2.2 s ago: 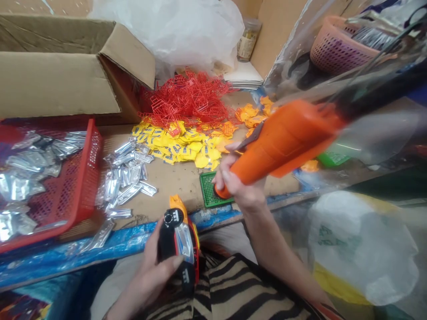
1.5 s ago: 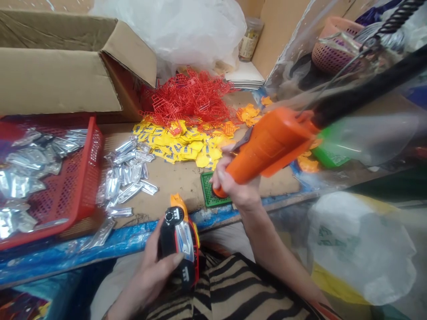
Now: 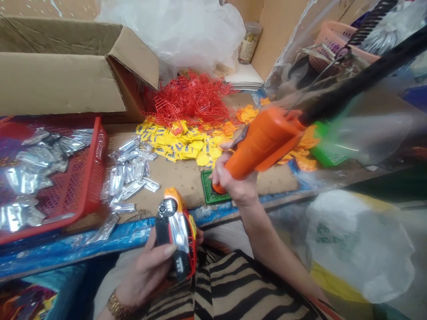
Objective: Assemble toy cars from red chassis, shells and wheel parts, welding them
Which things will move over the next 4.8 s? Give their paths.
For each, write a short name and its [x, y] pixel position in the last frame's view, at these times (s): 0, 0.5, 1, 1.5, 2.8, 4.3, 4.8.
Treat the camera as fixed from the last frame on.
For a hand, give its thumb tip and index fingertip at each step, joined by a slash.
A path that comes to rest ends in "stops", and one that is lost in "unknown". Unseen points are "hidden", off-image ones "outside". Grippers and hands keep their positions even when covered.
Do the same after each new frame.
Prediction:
orange, red and black toy car: [177, 234] [174, 238] [174, 237] [175, 234] [180, 227] [173, 226] [168, 243]
orange electric screwdriver: [260, 146] [261, 145] [262, 144] [278, 139] [292, 179] hidden [239, 169]
left hand: [177, 241]/[182, 212] [173, 244]/[191, 224] [174, 233]/[189, 225] [173, 230]/[184, 216] [187, 214]/[185, 210] [173, 217]/[173, 213] [145, 227]/[182, 225]

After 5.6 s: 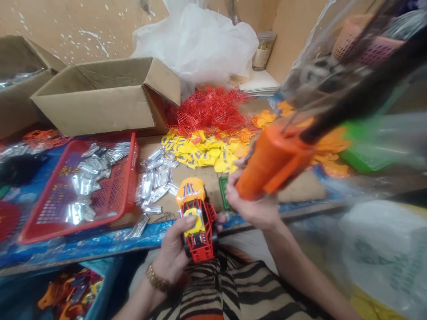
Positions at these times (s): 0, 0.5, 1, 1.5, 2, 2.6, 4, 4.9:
orange, red and black toy car: [197, 220] [185, 227] [187, 227] [183, 226] [171, 244] [144, 242] [142, 234] [147, 240]
orange electric screwdriver: [272, 163] [291, 129] [305, 98] [341, 45] [284, 71] stops
left hand: [200, 219]/[214, 210] [176, 229]/[197, 212] [186, 225]/[199, 215] [179, 221]/[194, 212] [166, 238]/[188, 229] [139, 240]/[154, 227] [135, 258]/[156, 225] [142, 263]/[155, 213]
right hand: [228, 185]/[232, 186] [236, 162]/[242, 155] [241, 137]/[253, 128] [250, 144]/[255, 132] [225, 178]/[225, 172] [182, 194]/[183, 193] [101, 186]/[107, 178] [172, 197]/[168, 195]

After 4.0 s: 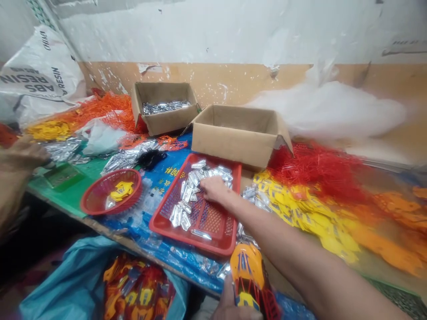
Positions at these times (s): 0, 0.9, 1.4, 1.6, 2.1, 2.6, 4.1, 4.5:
orange, red and black toy car: [252, 284] [277, 308] [292, 319] outside [297, 317] [287, 292] [297, 300] [301, 310]
silver plastic side trim piece: hidden [299, 259] [324, 277] [326, 279] [331, 277] [325, 300] [322, 311] outside
left hand: outside/[261, 280] outside/[266, 264] outside/[269, 264] outside/[269, 265] outside/[292, 281] [304, 305]/[280, 258] [302, 304]/[285, 274] [296, 295]/[294, 289]
right hand: [199, 194]/[203, 189] [314, 267]/[299, 256] [331, 299]/[322, 279] [337, 297]/[326, 280] [344, 292]/[334, 285] outside/[337, 311] outside outside

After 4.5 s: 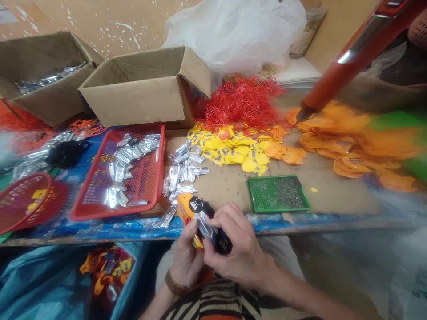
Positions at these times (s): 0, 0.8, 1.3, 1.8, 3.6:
orange electric screwdriver: [352, 58] [352, 58] [352, 58] [352, 58] outside
left hand: [196, 218]/[202, 214] [201, 218]/[201, 209] [205, 222]/[205, 210] [210, 222]/[207, 211] [207, 225]/[201, 207]
right hand: [211, 236]/[208, 231] [212, 233]/[209, 215] [213, 234]/[208, 217] [215, 231]/[210, 218] [362, 88]/[350, 76]

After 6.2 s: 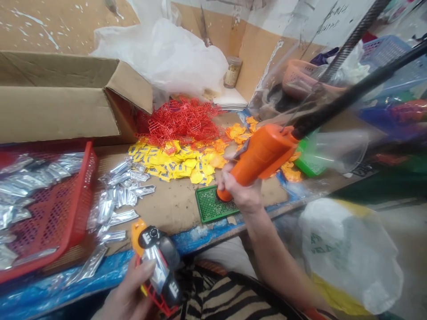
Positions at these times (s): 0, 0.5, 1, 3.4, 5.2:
orange, red and black toy car: [157, 266] [163, 287] [171, 265] [174, 262] hidden
orange electric screwdriver: [259, 160] [294, 153] [260, 180] [241, 192] [269, 163]
silver plastic side trim piece: [157, 268] [160, 306] [173, 265] [177, 265] hidden
left hand: [159, 257]/[155, 237] [163, 312]/[171, 249] [173, 262]/[174, 235] [177, 262]/[177, 236] unknown
right hand: [222, 173]/[228, 170] [240, 173]/[246, 155] [241, 196]/[244, 155] [192, 225]/[200, 188] [228, 178]/[237, 171]

